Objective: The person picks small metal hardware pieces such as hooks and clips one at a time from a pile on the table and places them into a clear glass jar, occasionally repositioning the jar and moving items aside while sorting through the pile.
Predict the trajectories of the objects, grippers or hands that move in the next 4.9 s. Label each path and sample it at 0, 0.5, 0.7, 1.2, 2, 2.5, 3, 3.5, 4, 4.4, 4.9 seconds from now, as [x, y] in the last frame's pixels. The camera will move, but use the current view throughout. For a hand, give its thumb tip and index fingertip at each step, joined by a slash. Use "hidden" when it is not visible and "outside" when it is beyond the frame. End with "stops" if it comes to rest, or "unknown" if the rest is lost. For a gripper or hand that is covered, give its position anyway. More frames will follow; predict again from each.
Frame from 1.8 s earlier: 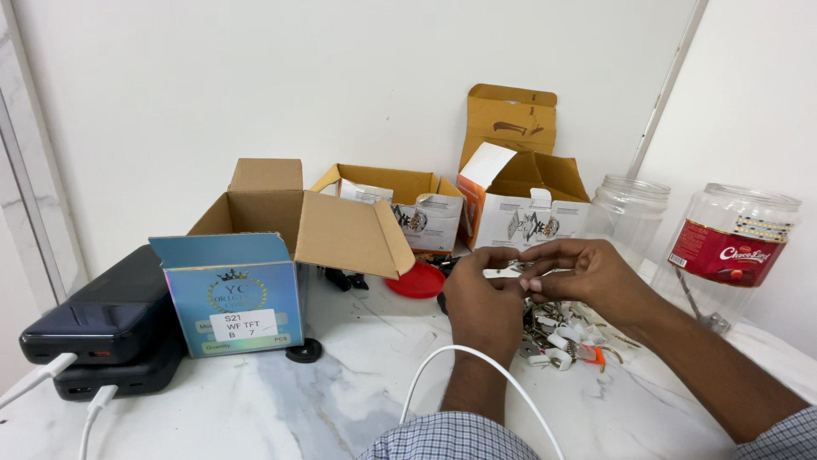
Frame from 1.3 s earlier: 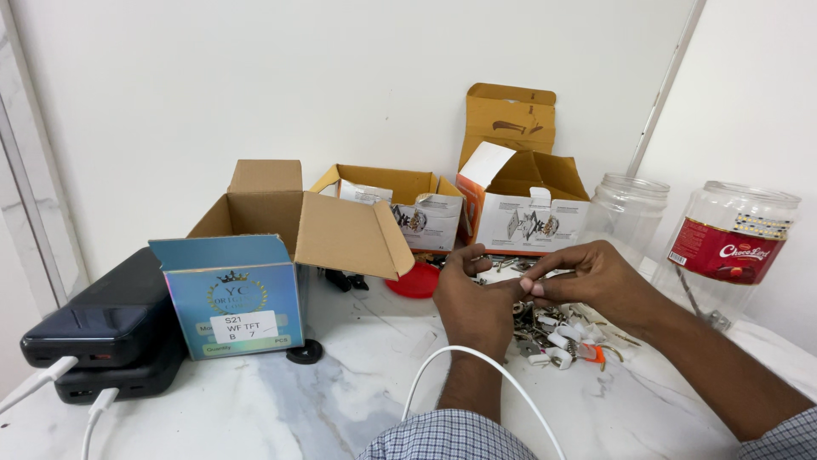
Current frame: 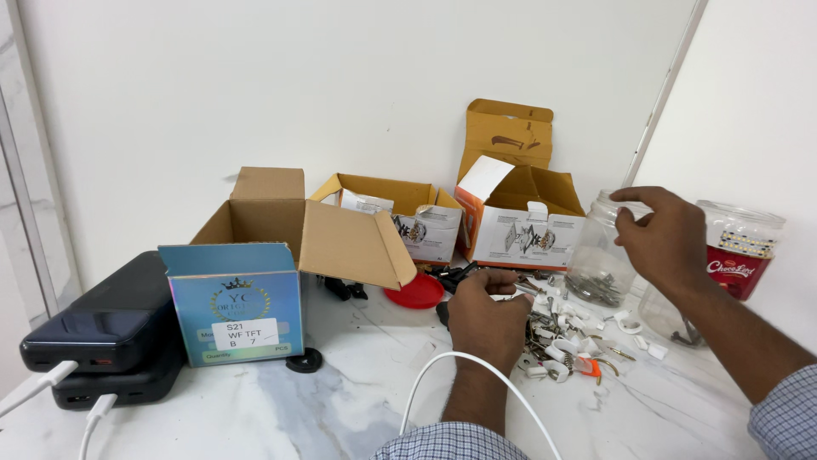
dark metal screw: hidden hidden hidden hidden hidden [523, 323] [511, 315] [512, 267] [517, 266] hidden hidden
left hand: [529, 297]/[510, 283] [503, 304]/[495, 283] [499, 305]/[469, 279] [501, 313]/[474, 302] [513, 312]/[506, 297] [514, 333]/[499, 311] [507, 321]/[502, 310] [497, 274]/[493, 267] [507, 273]/[498, 262] [503, 280]/[494, 272] [510, 281]/[505, 273]
right hand: [620, 210]/[615, 200] [590, 254]/[603, 217] [602, 241]/[641, 189] [632, 210]/[631, 206] [542, 358]/[525, 301] [528, 334]/[512, 314] [517, 318]/[518, 317] [538, 266]/[526, 270] [538, 269]/[530, 263] [633, 198]/[632, 185] [535, 281]/[524, 269]

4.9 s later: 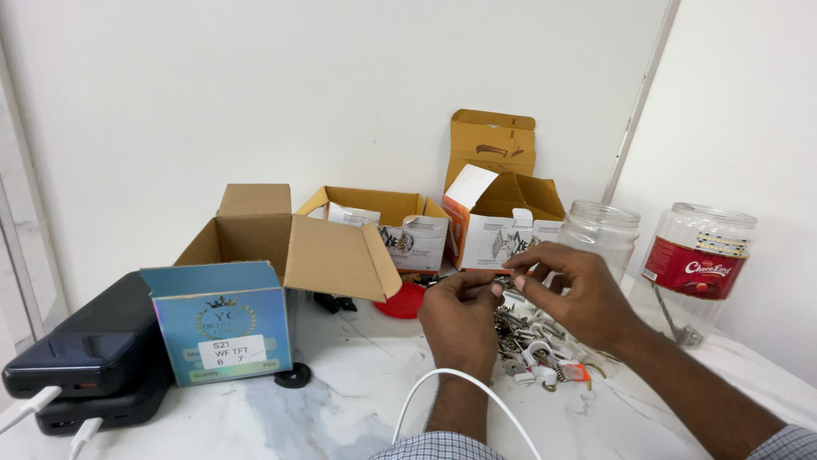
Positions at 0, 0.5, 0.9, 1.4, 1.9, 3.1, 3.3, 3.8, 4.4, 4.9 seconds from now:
left hand: [498, 285]/[493, 277] [504, 282]/[497, 273] [512, 288]/[503, 281] [501, 279]/[487, 265] [503, 275]/[490, 266] [500, 302]/[504, 300] [496, 301]/[501, 297] [496, 303]/[503, 300] [496, 304]/[502, 299] [495, 336]/[465, 323]
right hand: [523, 285]/[513, 273] [515, 284]/[504, 288] [523, 284]/[515, 276] [522, 285]/[511, 265] [523, 284]/[509, 272] [618, 223]/[616, 198] [623, 223]/[618, 204] [683, 223]/[708, 199] [574, 288]/[559, 267] [502, 342]/[482, 314]

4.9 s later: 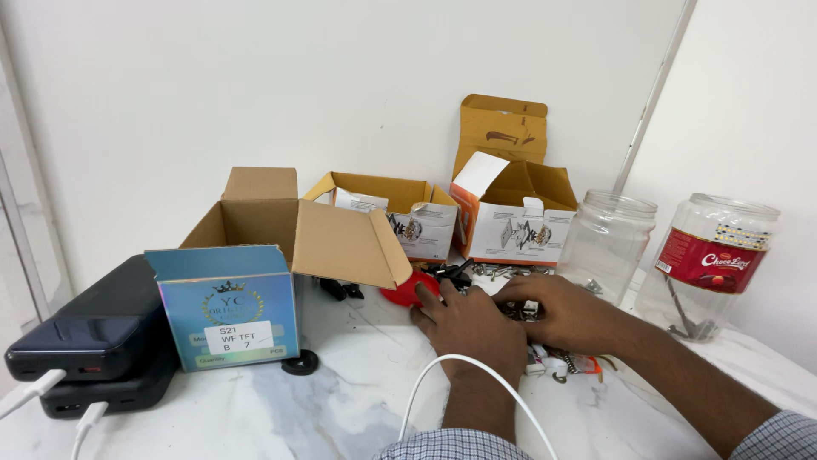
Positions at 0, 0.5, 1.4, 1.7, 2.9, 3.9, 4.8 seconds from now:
left hand: [502, 323]/[472, 310] [497, 329]/[482, 315] [518, 287]/[515, 284] [512, 277]/[513, 273] [506, 282]/[502, 277] [519, 276]/[519, 276] [507, 280]/[507, 274]
right hand: [509, 329]/[490, 302] [516, 304]/[507, 297] [538, 267]/[529, 258] [516, 284]/[510, 277] [570, 250]/[566, 211] [539, 276]/[527, 268] [529, 280]/[523, 271]

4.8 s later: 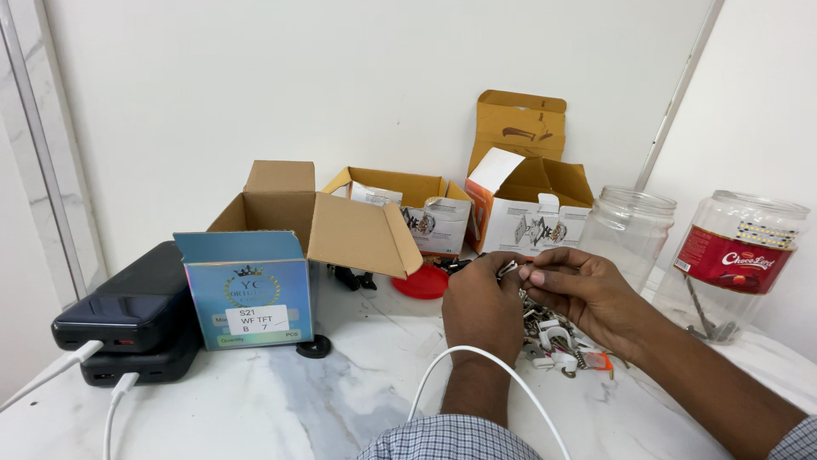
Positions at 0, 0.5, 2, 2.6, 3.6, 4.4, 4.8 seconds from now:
white plastic cable clip with nail: [508, 268] [502, 253] [503, 255] [520, 266] [488, 270] hidden hidden
left hand: [518, 269]/[519, 264] [508, 250]/[505, 246] [502, 254]/[498, 247] [516, 262]/[512, 258] [473, 266]/[471, 259] [500, 315]/[482, 301] [512, 312]/[494, 310]
right hand: [541, 272]/[536, 262] [558, 267]/[547, 257] [517, 268]/[509, 248] [523, 270]/[523, 262] [497, 268]/[492, 268] [513, 322]/[494, 297] [513, 307]/[511, 302]

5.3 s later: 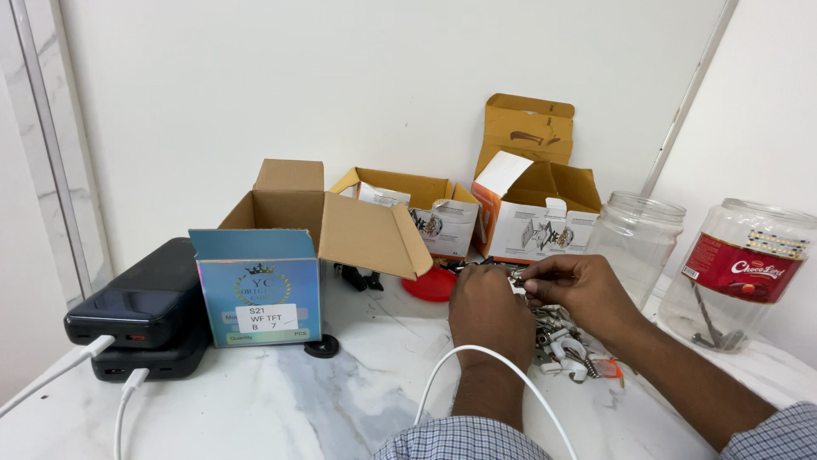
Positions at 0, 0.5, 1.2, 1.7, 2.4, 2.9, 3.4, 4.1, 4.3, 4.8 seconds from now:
silver L-shaped hex key: hidden [525, 290] [532, 274] [536, 290] [546, 299] [547, 306] [532, 308] [542, 276] stops
left hand: [514, 296]/[506, 286] [516, 281]/[514, 277] [508, 273]/[504, 268] [521, 283]/[515, 275] [514, 275]/[512, 265] [506, 265]/[500, 258] [501, 263]/[495, 258] stops
right hand: [533, 285]/[524, 279] [537, 278]/[529, 277] [542, 283]/[528, 271] [542, 286]/[529, 276] [546, 284]/[525, 274] [540, 294]/[512, 266] [535, 304]/[507, 264] [548, 270]/[535, 257] [549, 268]/[535, 253] [550, 266]/[533, 247]

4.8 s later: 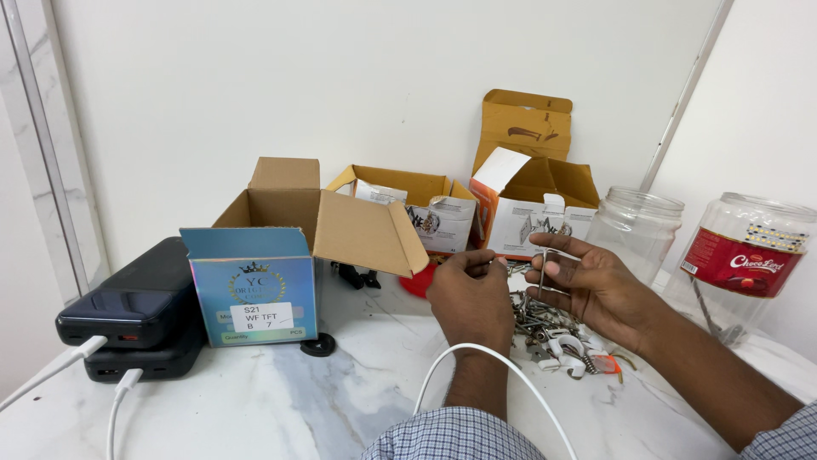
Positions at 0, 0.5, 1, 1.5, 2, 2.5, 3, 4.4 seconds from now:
silver L-shaped hex key: [543, 271] [544, 272] [562, 257] [733, 180] [769, 192] [737, 210] [749, 215] hidden
left hand: [499, 259]/[490, 257] [501, 260]/[491, 259] [526, 269]/[518, 265] [548, 285]/[545, 282] [553, 290]/[552, 288] [555, 289]/[551, 289] [553, 290]/[552, 289] [534, 276]/[534, 278]
right hand: [548, 263]/[530, 244] [548, 263]/[530, 245] [569, 249]/[560, 235] [724, 178]/[731, 168] [769, 191]/[782, 181] [723, 215]/[738, 222] [724, 220]/[739, 216] [559, 280]/[545, 278]

